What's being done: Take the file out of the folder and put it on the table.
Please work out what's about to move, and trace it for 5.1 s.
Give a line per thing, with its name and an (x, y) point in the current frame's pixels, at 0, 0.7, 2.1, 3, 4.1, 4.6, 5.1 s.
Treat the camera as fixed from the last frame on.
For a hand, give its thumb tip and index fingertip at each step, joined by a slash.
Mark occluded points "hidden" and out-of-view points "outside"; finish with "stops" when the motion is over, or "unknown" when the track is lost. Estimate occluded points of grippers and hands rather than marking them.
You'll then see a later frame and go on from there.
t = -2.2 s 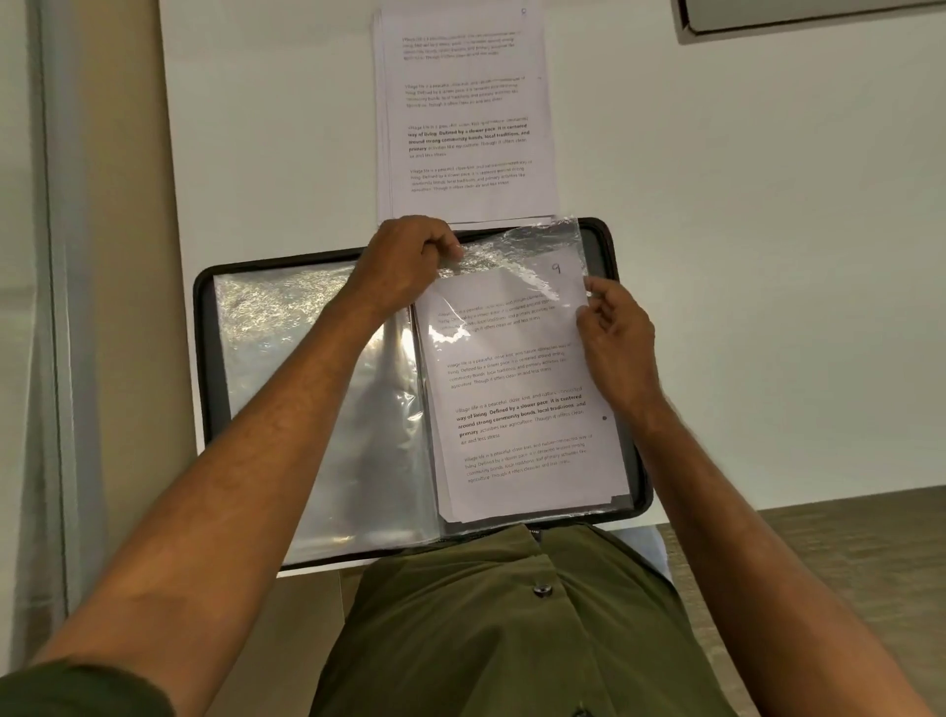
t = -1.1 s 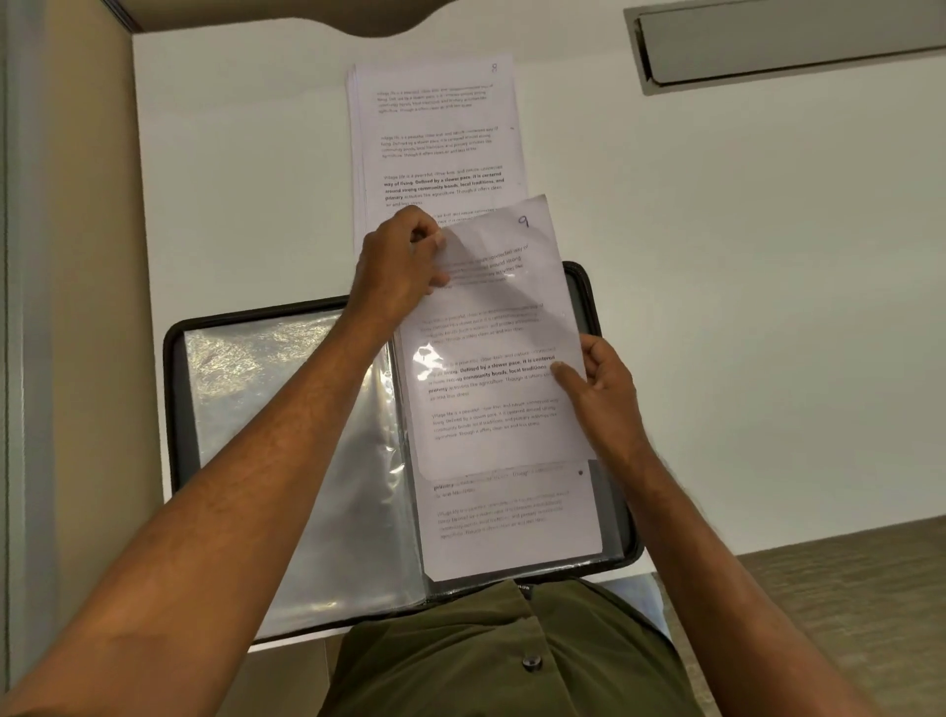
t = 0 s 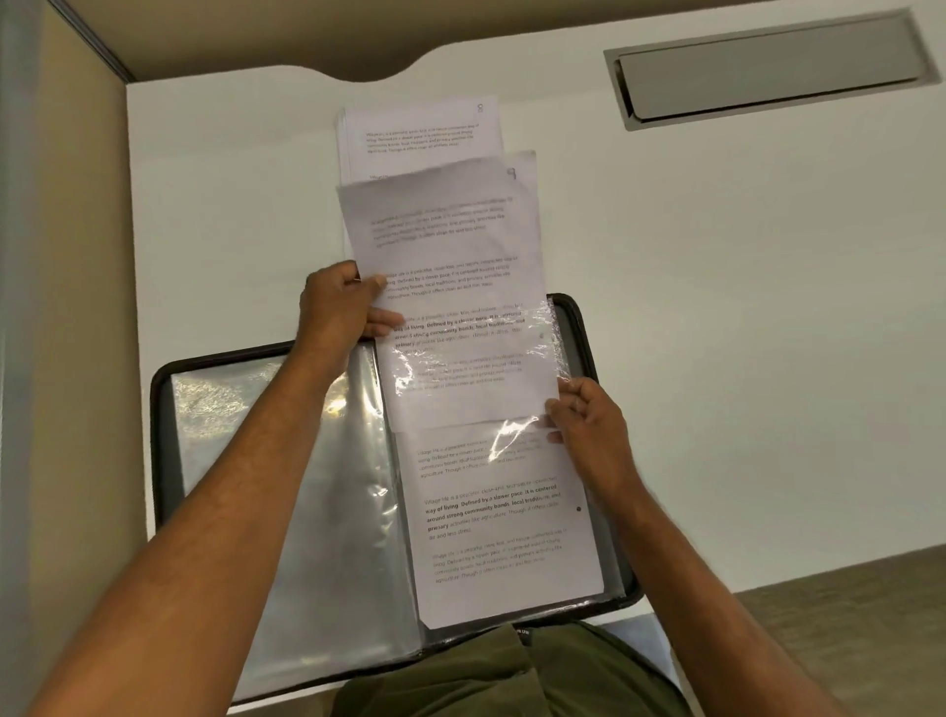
printed sheet numbered 9: (452, 293) (430, 187) (424, 193) stops
clear plastic sleeve: (488, 464) (488, 463) (377, 532) (295, 522) (292, 511) stops
left hand: (381, 280)/(385, 275) (366, 200)/(351, 176) (318, 486)/(347, 479) (223, 542)/(238, 556) (439, 475)/(426, 432) (433, 368)/(432, 336) (404, 345)/(437, 352)
right hand: (554, 403)/(551, 390) (558, 398)/(552, 385) (386, 504)/(343, 518) (341, 615)/(326, 544) (520, 387)/(553, 330) (532, 383)/(525, 366) (549, 390)/(546, 367)

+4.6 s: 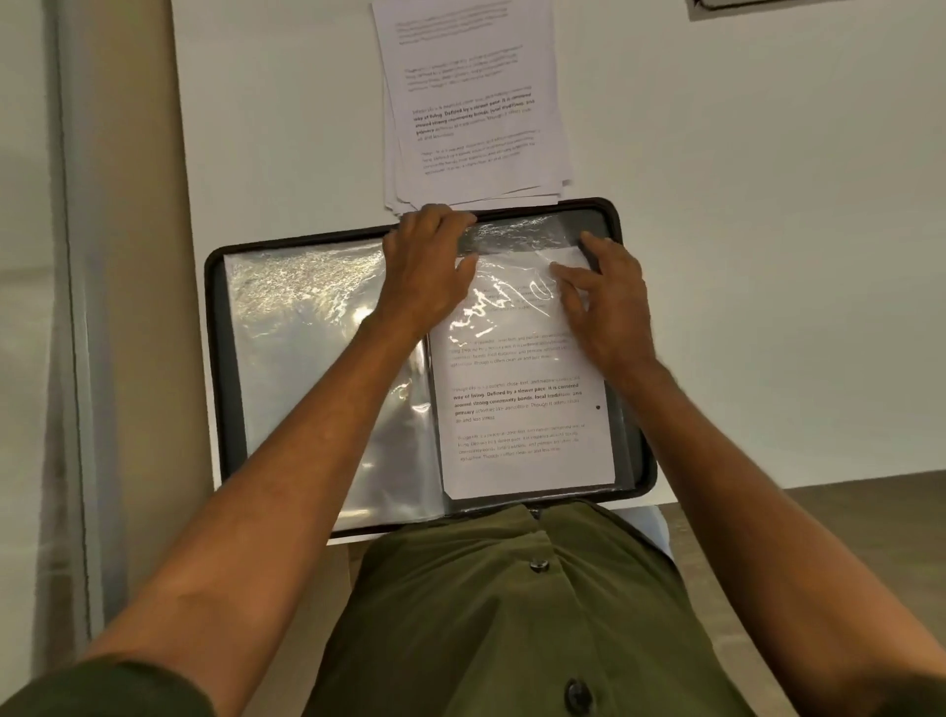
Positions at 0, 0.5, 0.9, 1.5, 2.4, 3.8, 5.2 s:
printed sheet numbered 10: (523, 370) (523, 370) (519, 366) (515, 278) (504, 217) (469, 95) (472, 102)
clear plastic sleeve: (328, 384) (328, 384) (328, 384) (328, 384) (328, 384) (328, 384) (348, 409)
left hand: (469, 260)/(469, 230) (443, 234)/(474, 244) (484, 260)/(492, 249) (468, 159)/(469, 170) (434, 208)/(423, 224) (415, 129)/(409, 94) (301, 444)/(281, 443)
right hand: (564, 283)/(558, 267) (581, 287)/(580, 265) (579, 281)/(566, 273) (575, 297)/(577, 271) (582, 295)/(579, 283) (588, 294)/(586, 278) (587, 392)/(608, 333)

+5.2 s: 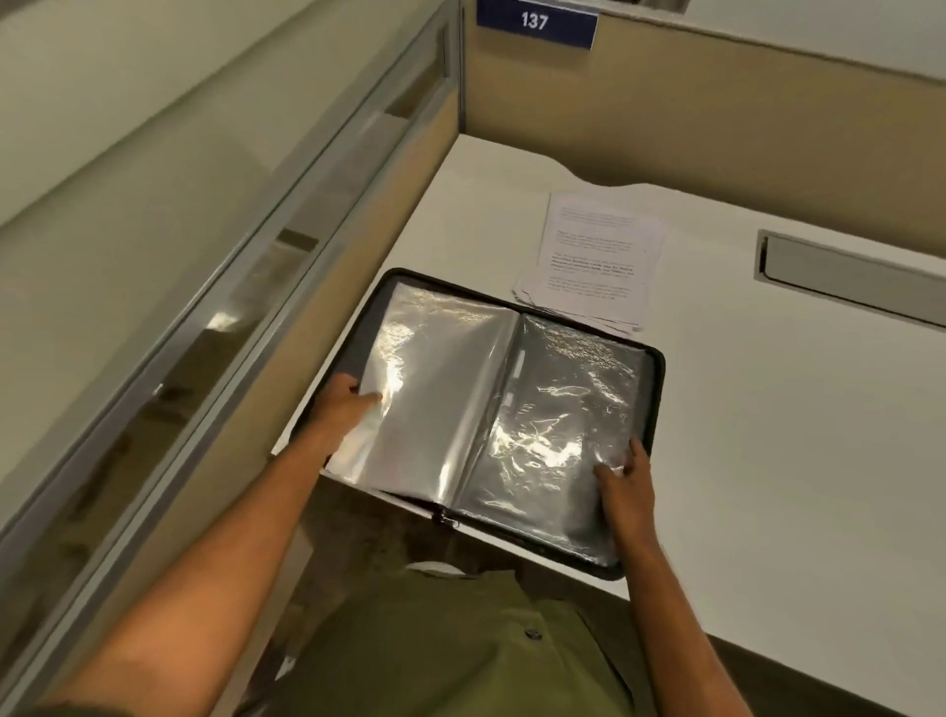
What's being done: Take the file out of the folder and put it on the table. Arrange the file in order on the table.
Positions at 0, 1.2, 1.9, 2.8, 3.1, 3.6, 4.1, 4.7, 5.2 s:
stack of printed sheets: (594, 262) (594, 262) (594, 262) (592, 257) (590, 258) (595, 253) (604, 240) (698, 342) (844, 491)
bunch of clear plastic sleeves: (423, 396) (557, 433) (559, 441) (549, 438) stops
left hand: (380, 399)/(364, 396) (617, 457)/(605, 469) (561, 322)/(565, 327) (558, 263)/(530, 248) (570, 249)/(552, 261) (555, 257)/(559, 253) (554, 260)/(558, 251) (653, 350)/(663, 332) (808, 475)/(812, 435)
right hand: (598, 467)/(630, 434) (625, 472)/(640, 454) (638, 386)/(653, 372) (616, 284)/(663, 282) (616, 285)/(654, 286) (619, 289)/(643, 290) (660, 284)/(641, 284) (766, 380)/(767, 362) (932, 526)/outside

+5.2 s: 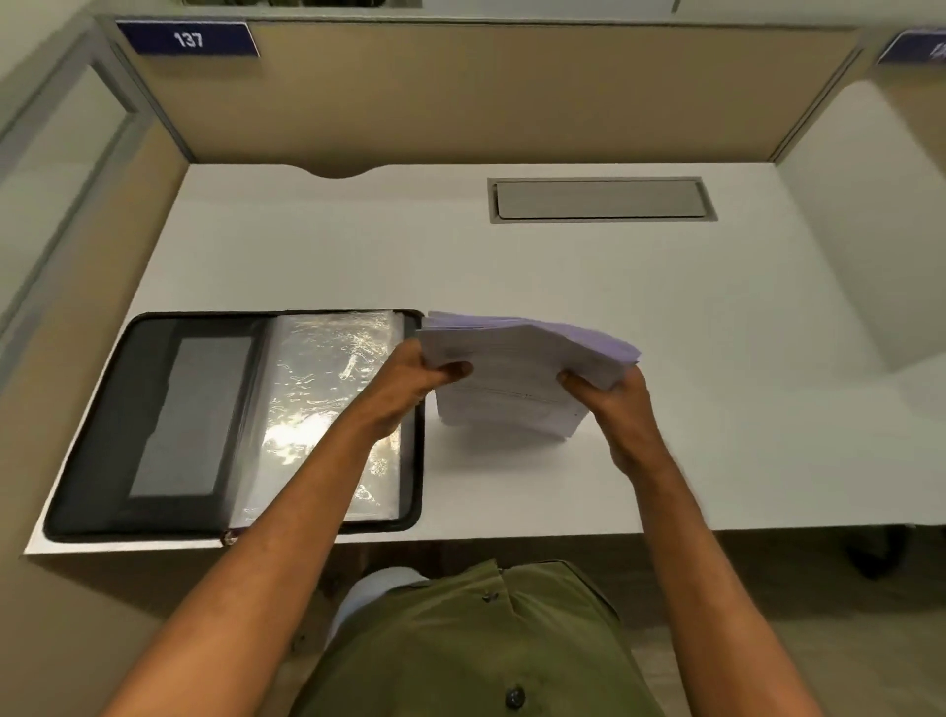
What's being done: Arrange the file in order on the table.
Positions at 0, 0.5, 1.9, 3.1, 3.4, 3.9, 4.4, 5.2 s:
stack of printed sheets: (517, 373) (524, 390) (234, 297) (263, 331) (246, 319) (217, 314) (211, 351) (224, 373)
printed sheet numbered 1: hidden hidden hidden (331, 285) (301, 247) (241, 218) (236, 203) (255, 219)
printed sheet numbered 3: hidden hidden (304, 188) (325, 192) (286, 156) (226, 162) (238, 219) (252, 283)
left hand: (469, 370)/(470, 337) (484, 392)/(478, 359) (176, 307)/(195, 291) (204, 359)/(216, 335) (181, 345)/(200, 327) (169, 329)/(185, 315) (159, 351)/(174, 344) (177, 369)/(189, 366)
right hand: (563, 375)/(574, 339) (560, 398)/(571, 368) (311, 262)/(330, 246) (355, 276)/(340, 284) (328, 243)/(323, 250) (281, 239)/(272, 255) (322, 198)/(316, 218) (298, 214)/(330, 195)

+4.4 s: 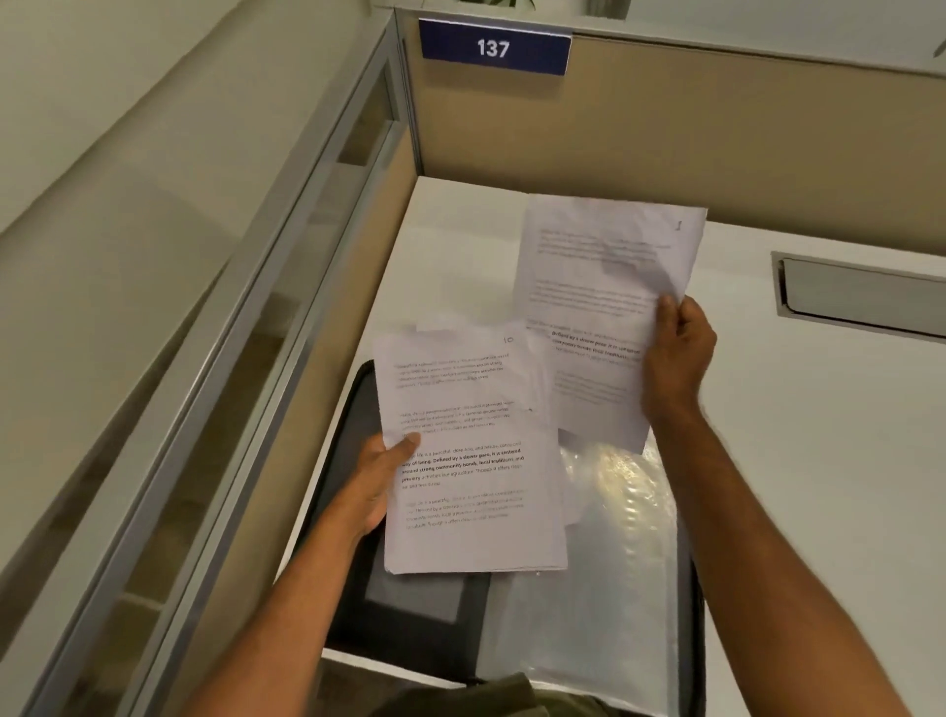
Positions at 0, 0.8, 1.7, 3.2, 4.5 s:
stack of printed sheets: (470, 446) (470, 466) (468, 464) (477, 475) (498, 486)
printed sheet numbered 1: (603, 318) (535, 286) (490, 253) (478, 253) (478, 253)
printed sheet numbered 2: hidden hidden hidden (532, 351) (579, 433)
printed sheet numbered 3: (555, 310) (509, 359) (496, 340) (544, 334) (530, 349)
left hand: (420, 440)/(431, 429) (421, 451)/(429, 446) (421, 452)/(429, 447) (428, 468)/(436, 459) (443, 492)/(452, 475)
right hand: (666, 301)/(654, 326) (559, 274)/(595, 253) (475, 291)/(503, 258) (589, 449)/(587, 442) (604, 471)/(605, 476)

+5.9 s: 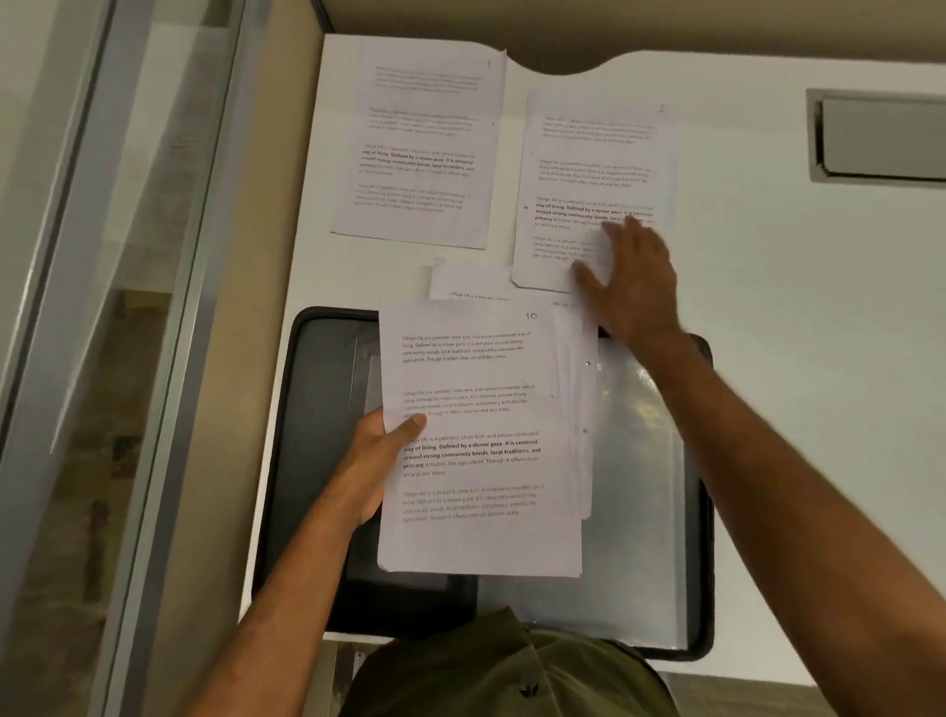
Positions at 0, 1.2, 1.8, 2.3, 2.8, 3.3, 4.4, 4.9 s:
stack of printed sheets: (480, 435) (478, 428) (576, 493) (707, 541) (659, 442) (618, 418) (638, 406) (644, 419)
printed sheet numbered 2: (596, 192) (580, 158) stops
printed sheet numbered 3: (503, 293) (517, 286) (653, 331) (820, 431) (844, 336) (777, 243) (761, 177) (758, 173)
left hand: (422, 419)/(431, 407) (421, 419)/(430, 409) (512, 499)/(513, 470) (655, 593)/(642, 553) (616, 483)/(602, 448) (577, 452)/(572, 427) (593, 425)/(589, 407) (597, 441)/(590, 422)
right hand: (583, 269)/(615, 229) (646, 273)/(653, 239) (705, 488)/(693, 477) (845, 536)/(833, 531) (900, 384)/(887, 390) (819, 294)/(857, 262) (717, 262)/(739, 219) (732, 247)/(757, 209)

